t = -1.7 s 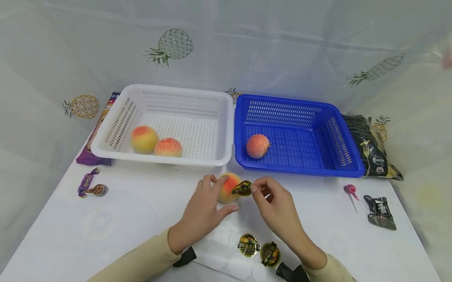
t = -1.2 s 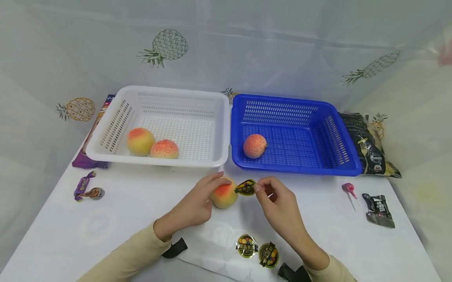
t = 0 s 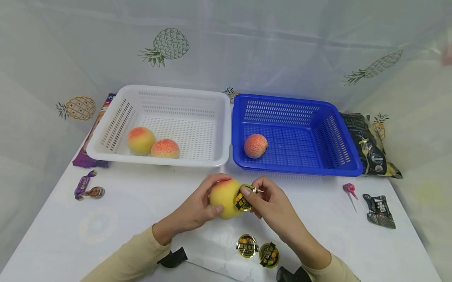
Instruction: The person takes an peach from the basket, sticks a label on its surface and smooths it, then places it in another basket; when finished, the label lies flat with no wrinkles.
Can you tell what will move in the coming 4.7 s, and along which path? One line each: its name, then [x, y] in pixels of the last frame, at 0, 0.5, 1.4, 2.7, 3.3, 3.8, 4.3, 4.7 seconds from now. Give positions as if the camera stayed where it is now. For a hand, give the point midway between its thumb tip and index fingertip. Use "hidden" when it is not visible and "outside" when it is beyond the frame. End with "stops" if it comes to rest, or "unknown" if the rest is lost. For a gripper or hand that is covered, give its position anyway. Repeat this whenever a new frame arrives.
round black and gold label: [244, 198] [243, 197] [242, 202] [238, 191] [240, 195] [238, 196] [241, 199] [229, 190]
left hand: [228, 195] [230, 198] [234, 193] [230, 182] [228, 184] [228, 184] [234, 191] [223, 185]
right hand: [248, 194] [247, 194] [241, 194] [240, 188] [237, 192] [247, 187] [247, 185] [303, 158]

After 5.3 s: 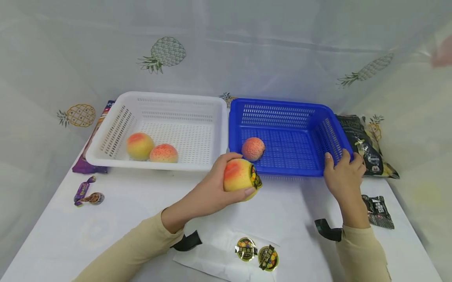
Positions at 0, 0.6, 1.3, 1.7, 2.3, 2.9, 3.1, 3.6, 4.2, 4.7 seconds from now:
yellow peach with red blush: [239, 178] [264, 114] [260, 128] [251, 128] stops
speckled red and cream peach: [164, 154] [164, 154] [164, 154] [164, 154] [164, 154] [164, 154] [155, 154] [167, 142] [224, 188] [225, 193]
round black and gold label: [254, 178] [273, 112] hidden hidden hidden hidden hidden hidden hidden hidden
left hand: [249, 173] [271, 110] [262, 127] [260, 107] [120, 148] [112, 151] stops
right hand: [345, 152] [344, 153] [343, 154] [343, 156] [286, 141] [157, 149] [154, 152] [163, 140] [222, 189] [226, 192]

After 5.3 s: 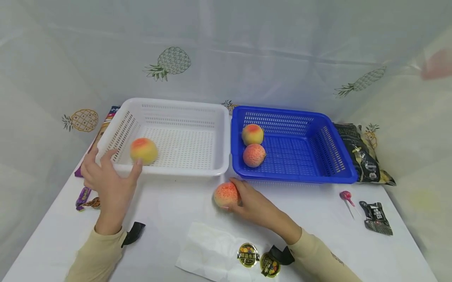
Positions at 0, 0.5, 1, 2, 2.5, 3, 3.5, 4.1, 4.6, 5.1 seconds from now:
round black and gold label: [248, 255] [248, 255] [248, 255] [237, 205] [243, 204] [244, 207] [242, 221] [246, 224] [249, 228] [251, 229]
white label backing sheet: [227, 255] [227, 255] [225, 263] [239, 238] [232, 245] [230, 243] [221, 246] stops
left hand: [126, 158] [234, 241] [225, 247] [238, 223] [241, 227] [237, 231] [223, 237] [221, 234] stops
right hand: [228, 195] [242, 205] [241, 209] [241, 222] [245, 226] [246, 226] [244, 237] [255, 232] [261, 231] [262, 233]

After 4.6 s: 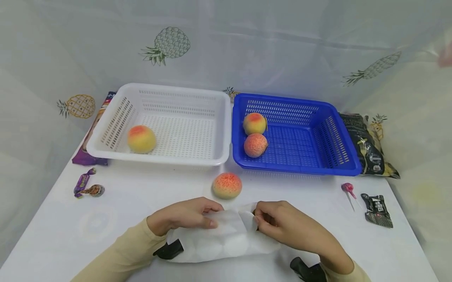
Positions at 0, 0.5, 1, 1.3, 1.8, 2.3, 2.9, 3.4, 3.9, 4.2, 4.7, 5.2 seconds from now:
speckled red and cream peach: [227, 186] [227, 186] [227, 186] [227, 186] [227, 186] [227, 186] [228, 186] [232, 185] [233, 184] [232, 177] [237, 184] [240, 191]
round black and gold label: [249, 220] [250, 221] [251, 210] [255, 210] [265, 204] [265, 200] [265, 187] [252, 186] [244, 186] [243, 174] [247, 190] [246, 195]
left hand: [221, 226] [220, 226] [220, 225] [222, 224] [221, 231] [222, 195] [232, 189] [234, 187] [238, 186] [237, 178] [243, 182] [244, 186]
right hand: [260, 226] [262, 227] [261, 214] [267, 214] [280, 206] [275, 199] [269, 188] [256, 190] [245, 192] [236, 197] [249, 180] [252, 182]

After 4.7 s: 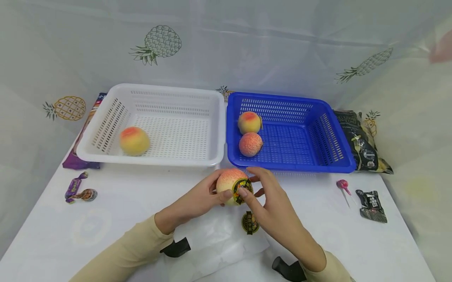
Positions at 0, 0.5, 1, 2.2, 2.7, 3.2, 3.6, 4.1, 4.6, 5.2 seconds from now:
speckled red and cream peach: [232, 186] [236, 193] [237, 187] [237, 187] [242, 187] [283, 139] [286, 152] [285, 155] [285, 154] [280, 143]
round black and gold label: [242, 191] [242, 196] [245, 185] [244, 189] [250, 190] [295, 142] hidden hidden hidden [288, 149]
left hand: [238, 183] [239, 187] [238, 179] [235, 181] [245, 179] [289, 137] [292, 150] [289, 161] [287, 158] [201, 141]
right hand: [244, 181] [248, 183] [241, 182] [247, 181] [266, 170] [341, 146] [340, 148] [338, 148] [338, 148] [319, 144]

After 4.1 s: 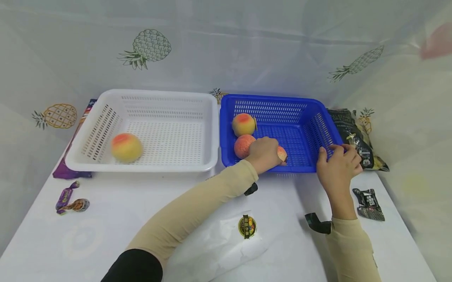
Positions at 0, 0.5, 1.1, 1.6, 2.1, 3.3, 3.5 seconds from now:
speckled red and cream peach: [280, 156] [279, 156] [274, 144] [271, 151] stops
round black and gold label: hidden hidden [282, 150] [274, 162] stops
left hand: [283, 162] [281, 160] [192, 146] [79, 157] [75, 157] [88, 161] [87, 161]
right hand: [333, 148] [332, 148] [313, 144] [279, 143] [279, 137] [110, 148] [110, 145]

